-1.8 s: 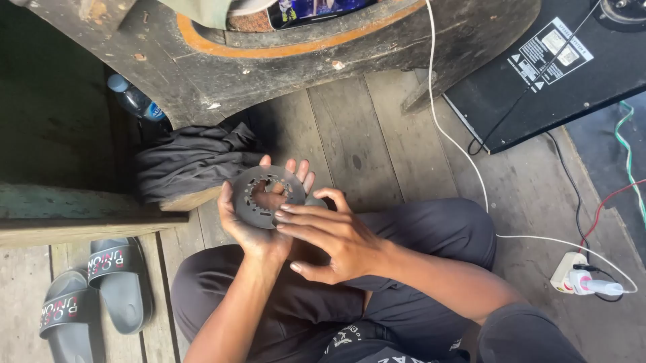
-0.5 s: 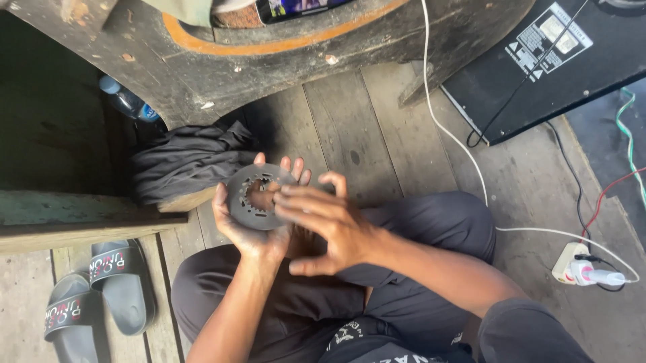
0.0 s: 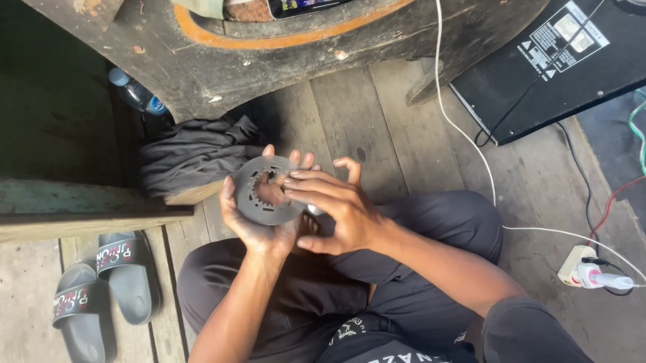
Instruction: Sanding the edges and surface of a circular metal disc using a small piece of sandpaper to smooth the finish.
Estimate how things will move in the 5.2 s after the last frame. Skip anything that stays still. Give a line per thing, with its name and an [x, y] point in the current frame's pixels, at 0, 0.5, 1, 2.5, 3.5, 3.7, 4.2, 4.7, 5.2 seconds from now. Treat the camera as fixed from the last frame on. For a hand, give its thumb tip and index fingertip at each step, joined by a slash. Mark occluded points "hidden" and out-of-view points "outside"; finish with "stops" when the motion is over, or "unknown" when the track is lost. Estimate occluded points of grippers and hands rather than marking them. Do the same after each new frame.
small dark piece of sandpaper: [285, 188] [280, 197] [275, 207] [296, 186] [293, 189] stops
right hand: [295, 249]/[284, 194] [294, 273]/[278, 218] [285, 276]/[274, 220] [299, 239]/[295, 193] [293, 250]/[292, 203] [296, 245]/[291, 208] [292, 250]/[289, 209] [295, 239]/[291, 201] [295, 260]/[288, 221]

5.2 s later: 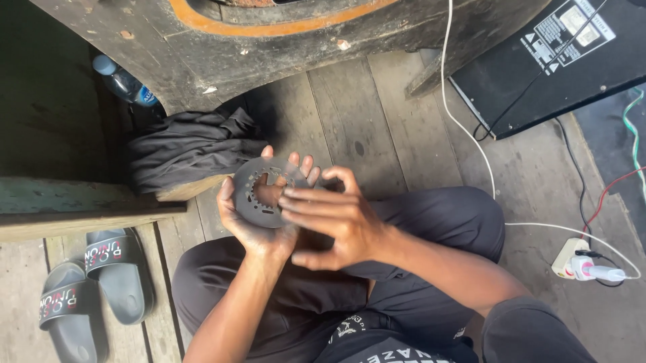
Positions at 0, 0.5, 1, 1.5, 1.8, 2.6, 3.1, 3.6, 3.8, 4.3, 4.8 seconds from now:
circular slotted metal disc: [270, 192] [271, 190] [272, 189] [273, 188] [274, 188] [278, 186] [275, 186] [283, 187] stops
small dark piece of sandpaper: [286, 187] [288, 188] [289, 189] hidden hidden [284, 205] [291, 187] [297, 188] stops
left hand: [221, 180]/[267, 150] [225, 180]/[267, 151] [229, 178]/[270, 148] [230, 177]/[271, 148] [231, 178]/[273, 149] [238, 175]/[279, 144] [228, 175]/[273, 143] [238, 176]/[284, 146] [235, 174]/[281, 146] [237, 177]/[285, 146] [238, 181]/[283, 144]
right hand: [289, 258]/[283, 218] [290, 267]/[283, 214] [292, 251]/[287, 201] [292, 250]/[285, 211] [295, 252]/[290, 210] [296, 263]/[286, 221] [298, 221]/[293, 201] [301, 211]/[299, 198] [301, 216]/[301, 205] [299, 217]/[298, 210] [300, 217]/[297, 211]

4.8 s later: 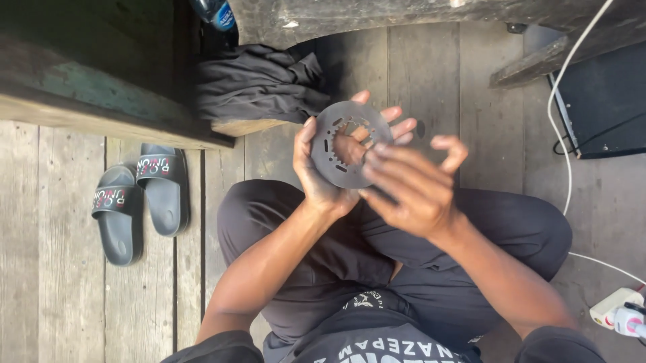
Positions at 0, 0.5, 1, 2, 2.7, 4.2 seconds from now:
circular slotted metal disc: [351, 144] [346, 143] [343, 142] [355, 143] [365, 155] [347, 136]
small dark piece of sandpaper: [371, 150] [371, 149] [369, 151] [366, 156] hidden [351, 161]
left hand: [310, 123]/[367, 95] [304, 126]/[360, 92] [301, 121]/[348, 93] [312, 122]/[365, 96] [334, 132]/[381, 117] [305, 111]/[354, 96]
right hand: [361, 178]/[362, 171] [360, 189]/[368, 160] [357, 208]/[359, 167] [363, 180]/[360, 167] [375, 178]/[369, 172] [346, 226]/[343, 175]

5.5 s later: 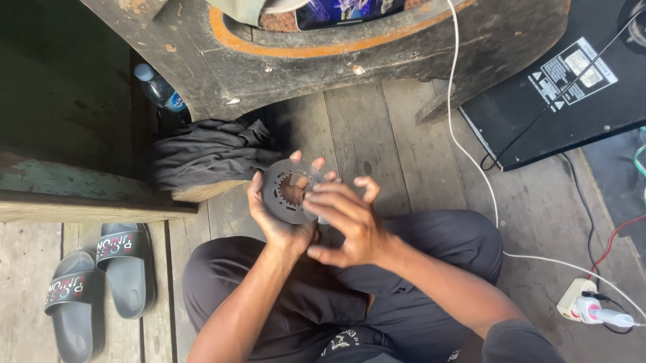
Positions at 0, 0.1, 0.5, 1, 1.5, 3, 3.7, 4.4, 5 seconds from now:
small dark piece of sandpaper: [297, 211] [297, 211] [302, 207] [310, 202] [312, 195] [308, 202] [310, 197] [302, 207] [310, 194]
right hand: [304, 255]/[302, 207] [300, 277]/[292, 228] [304, 260]/[300, 215] [309, 258]/[305, 211] [311, 250]/[308, 205] [309, 265]/[304, 211] [308, 260]/[306, 209] [305, 268]/[300, 217] [310, 250]/[308, 203]

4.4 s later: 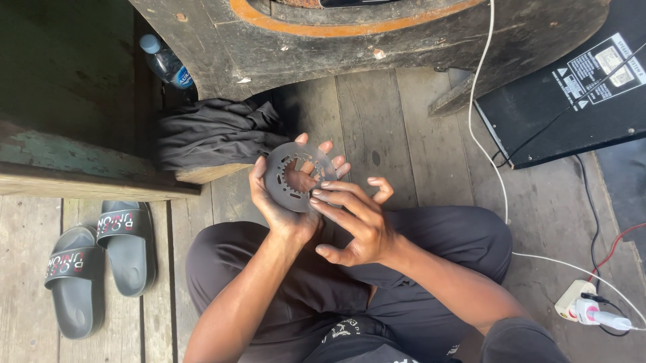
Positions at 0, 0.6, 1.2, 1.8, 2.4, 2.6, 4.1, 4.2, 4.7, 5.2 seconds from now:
small dark piece of sandpaper: [312, 193] [320, 180] [307, 199] [318, 187] [319, 186] [310, 199] [319, 185] [309, 199] [320, 182] [308, 200]
right hand: [312, 255]/[310, 202] [317, 237]/[317, 189] [307, 261]/[305, 211] [312, 249]/[313, 199] [313, 248]/[314, 199] [309, 260]/[308, 211] [309, 243]/[315, 194] [304, 264]/[306, 210] [314, 239]/[316, 190] [305, 264]/[305, 212]

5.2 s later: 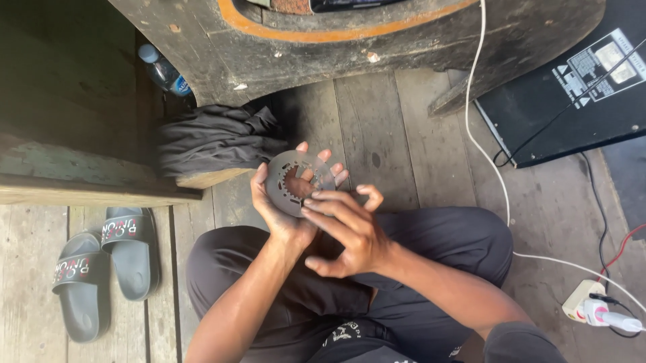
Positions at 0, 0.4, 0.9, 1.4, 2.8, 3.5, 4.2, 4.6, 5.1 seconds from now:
small dark piece of sandpaper: [305, 202] [311, 191] [307, 201] [317, 185] hidden hidden hidden [309, 182] [310, 192]
right hand: [302, 265]/[302, 213] [306, 248]/[308, 200] [304, 263]/[303, 213] [312, 237]/[313, 193] [304, 242]/[305, 207] [304, 262]/[300, 219] [302, 240]/[302, 197] [307, 230]/[306, 190] [305, 246]/[304, 201]

